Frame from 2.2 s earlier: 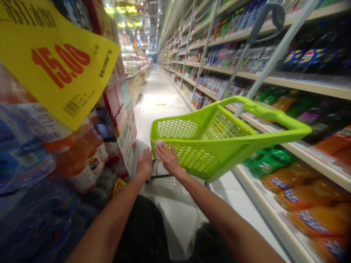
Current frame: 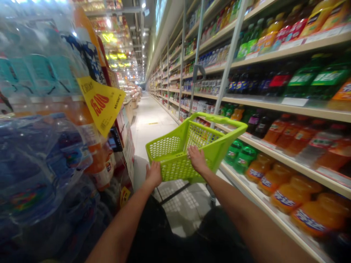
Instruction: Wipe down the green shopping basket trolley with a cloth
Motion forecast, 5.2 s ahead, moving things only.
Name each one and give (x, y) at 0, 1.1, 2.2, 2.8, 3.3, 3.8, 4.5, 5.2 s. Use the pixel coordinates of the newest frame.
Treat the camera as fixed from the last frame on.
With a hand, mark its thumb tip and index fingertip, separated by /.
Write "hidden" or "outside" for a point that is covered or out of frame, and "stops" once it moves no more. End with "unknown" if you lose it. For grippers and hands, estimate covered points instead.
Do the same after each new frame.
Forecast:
green shopping basket trolley: (185, 152) (178, 152) (176, 150) stops
small white cloth: (191, 150) (189, 162) (171, 159) (171, 159) (183, 160) (180, 159) (189, 158) (187, 161)
left hand: (187, 171)/(188, 158) (202, 172)/(205, 160) (189, 171)/(190, 157) (190, 171)/(190, 157) (189, 171)/(189, 157) stops
right hand: (221, 151)/(216, 144) (222, 166)/(213, 157) (202, 165)/(196, 158) (201, 164)/(196, 157) (213, 164)/(207, 155) (211, 165)/(206, 156) (219, 162)/(214, 154) (216, 159)/(213, 156)

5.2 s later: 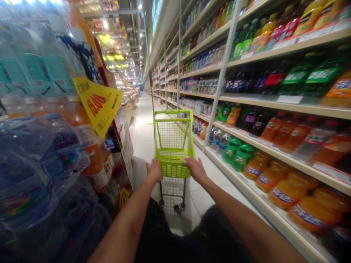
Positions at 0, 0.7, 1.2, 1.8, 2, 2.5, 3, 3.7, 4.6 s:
small white cloth: (186, 161) (165, 158) (174, 157) (181, 158) (177, 157) (176, 162) (179, 165) (162, 160) (163, 157)
left hand: (188, 171)/(186, 156) (187, 171)/(187, 156) (187, 171)/(188, 156) (187, 170)/(188, 156) (188, 169)/(187, 155) (202, 165)/(201, 153) (208, 163)/(206, 160) (190, 161)/(192, 156) (189, 161)/(192, 155)
right hand: (215, 159)/(212, 156) (195, 160)/(191, 154) (204, 160)/(199, 154) (211, 159)/(207, 154) (207, 158)/(203, 153) (206, 167)/(202, 156) (215, 169)/(207, 163) (213, 171)/(208, 159) (213, 169)/(209, 158)

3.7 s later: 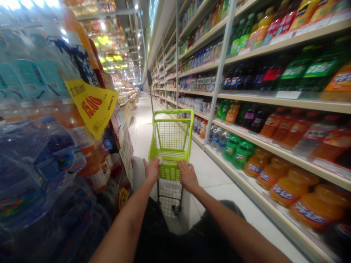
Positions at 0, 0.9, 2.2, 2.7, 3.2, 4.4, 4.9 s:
small white cloth: (160, 161) (161, 157) (167, 161) stops
left hand: (187, 161)/(190, 156) (187, 161)/(190, 155) (194, 161)/(196, 155) (193, 162)/(195, 155) (196, 160)/(197, 155) stops

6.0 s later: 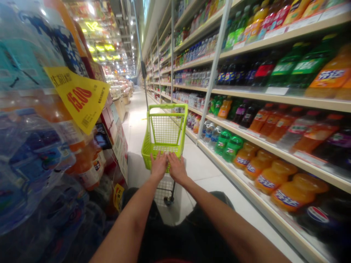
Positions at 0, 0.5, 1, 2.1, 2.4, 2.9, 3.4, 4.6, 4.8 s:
green shopping basket trolley: (165, 145) (164, 144) (165, 145) (165, 148) (166, 148) (167, 149) (171, 143) (171, 140) (166, 142)
small white cloth: (166, 156) (165, 156) (161, 156) (150, 157) (165, 160) (159, 161) (154, 154) (171, 156) (172, 155)
left hand: (193, 158)/(196, 151) (192, 157)/(194, 151) (191, 155)/(190, 151) (179, 155)/(182, 149) (191, 156)/(194, 151) (183, 155)/(185, 150) (178, 152)/(181, 146) (190, 151)/(193, 146) (193, 151)/(192, 143)
right hand: (200, 161)/(195, 151) (203, 161)/(199, 151) (204, 161)/(199, 151) (204, 162)/(197, 153) (202, 161)/(196, 153) (199, 161)/(193, 152) (200, 159)/(194, 150) (197, 153)/(195, 145) (193, 149)/(194, 144)

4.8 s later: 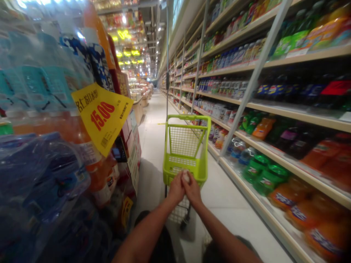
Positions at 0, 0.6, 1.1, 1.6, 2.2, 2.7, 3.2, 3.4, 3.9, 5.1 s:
small white cloth: (186, 177) (175, 176) (170, 178) (162, 193) (160, 175) (172, 172) (176, 179) (177, 177) (190, 176) (171, 174)
left hand: (212, 177)/(211, 166) (208, 183)/(209, 184) (193, 185)/(195, 184) (193, 186)/(199, 190) (187, 190)/(185, 185) (190, 191)/(191, 177) (197, 200)/(198, 184) (199, 200)/(200, 184) (208, 202)/(210, 185) (191, 197)/(193, 180)
right hand: (211, 174)/(213, 167) (203, 190)/(203, 176) (205, 189)/(197, 177) (198, 195)/(192, 183) (190, 186)/(186, 181) (202, 185)/(196, 179) (209, 193)/(203, 186) (212, 193)/(205, 186) (225, 195)/(217, 186) (203, 190)/(197, 182)

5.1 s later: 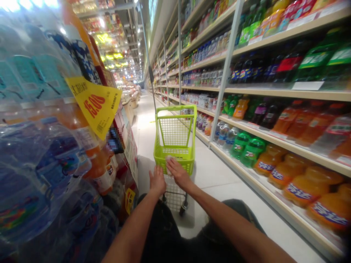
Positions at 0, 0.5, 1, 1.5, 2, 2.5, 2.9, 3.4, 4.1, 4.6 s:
green shopping basket trolley: (175, 146) (175, 150) (174, 147) (175, 147) (176, 144) (177, 144) (176, 144) (174, 150) (182, 153) (185, 155)
small white cloth: (169, 160) (173, 176) (162, 169) (169, 164) (175, 159) (183, 161) (186, 163) (178, 161) (186, 163) (197, 167)
left hand: (190, 177)/(190, 163) (188, 177)/(188, 164) (184, 176)/(184, 165) (188, 175)/(189, 162) (192, 175)/(193, 162) (202, 178)/(203, 164) (198, 169)/(198, 156) (196, 172)/(196, 157) (202, 171)/(204, 160) (214, 172)/(214, 168)
right hand: (200, 168)/(194, 163) (200, 175)/(195, 172) (190, 173)/(186, 170) (198, 171)/(193, 166) (206, 169)/(199, 164) (217, 172)/(210, 166) (221, 171)/(213, 164) (211, 165)/(204, 157) (220, 165)/(212, 155) (232, 166)/(224, 159)

